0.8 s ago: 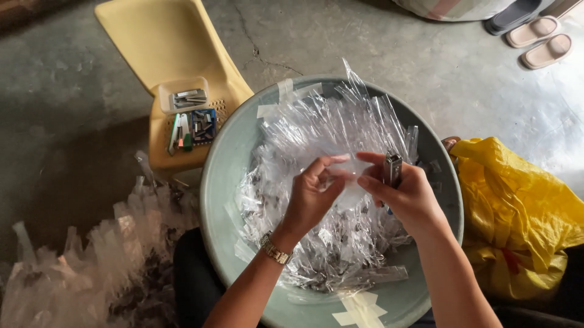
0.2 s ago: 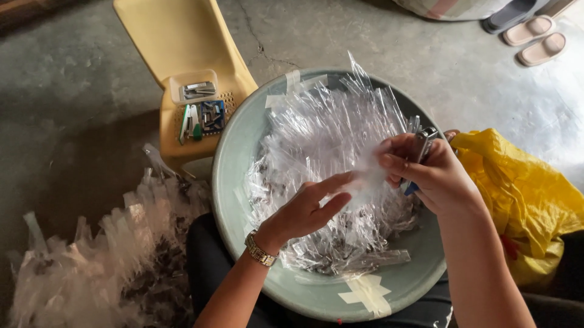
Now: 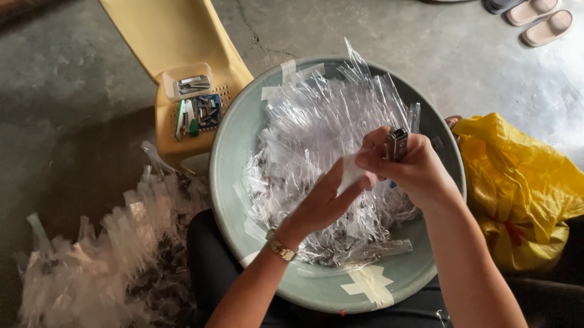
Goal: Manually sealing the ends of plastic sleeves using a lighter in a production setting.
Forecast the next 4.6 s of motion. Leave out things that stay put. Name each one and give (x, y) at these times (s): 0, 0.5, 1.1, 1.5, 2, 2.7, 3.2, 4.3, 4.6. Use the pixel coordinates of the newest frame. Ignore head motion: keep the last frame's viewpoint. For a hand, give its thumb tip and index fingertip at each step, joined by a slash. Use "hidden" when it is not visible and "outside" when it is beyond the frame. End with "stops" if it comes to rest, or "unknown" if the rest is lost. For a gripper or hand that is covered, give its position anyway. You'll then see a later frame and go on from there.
metal stapler with blue end: (396, 149) (368, 161) (406, 152) (368, 148) (378, 156) (402, 137) (438, 153) (380, 151) (393, 145)
bundle of clear plastic sleeves: (351, 171) (337, 160) (146, 162) (129, 252) hidden hidden hidden hidden hidden
bundle of clear plastic sleeves: hidden hidden hidden hidden hidden (358, 146) (375, 159) (339, 162) (345, 157)
left hand: (366, 180)/(373, 165) (336, 172)/(337, 189) (172, 216)/(177, 216) (148, 267)/(127, 274) (315, 163)/(294, 163) (339, 172)/(353, 164) (320, 179)/(326, 164) (344, 150)/(330, 139) (326, 141)/(334, 136)
right hand: (360, 163)/(371, 163) (357, 138)/(338, 139) (388, 136)/(388, 143) (356, 151)/(359, 150) (364, 157)/(364, 155) (368, 141)/(370, 127) (404, 159)/(406, 156) (349, 157)/(351, 146) (357, 150)/(363, 142)

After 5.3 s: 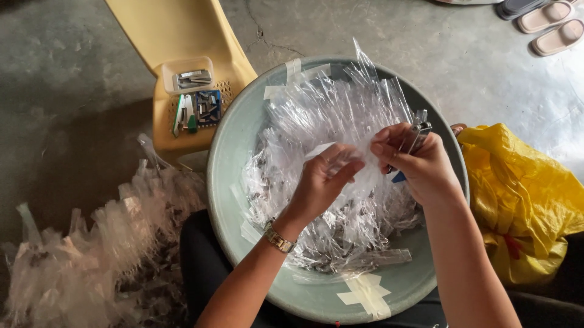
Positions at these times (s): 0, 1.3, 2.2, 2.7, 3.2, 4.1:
metal stapler with blue end: (412, 146) (407, 155) (425, 153) (379, 153) (388, 157) (361, 165)
bundle of clear plastic sleeves: (363, 162) (356, 171) (374, 158) (354, 171) (131, 164) hidden
left hand: (362, 167)/(364, 155) (360, 177)/(362, 164) (360, 171)/(369, 195) (357, 182)/(358, 202) (153, 211)/(162, 212) (283, 132)/(267, 124)
right hand: (371, 150)/(379, 140) (365, 168)/(369, 160) (390, 141)/(394, 130) (382, 118)/(367, 155) (372, 142)/(371, 152) (344, 169)/(341, 163)

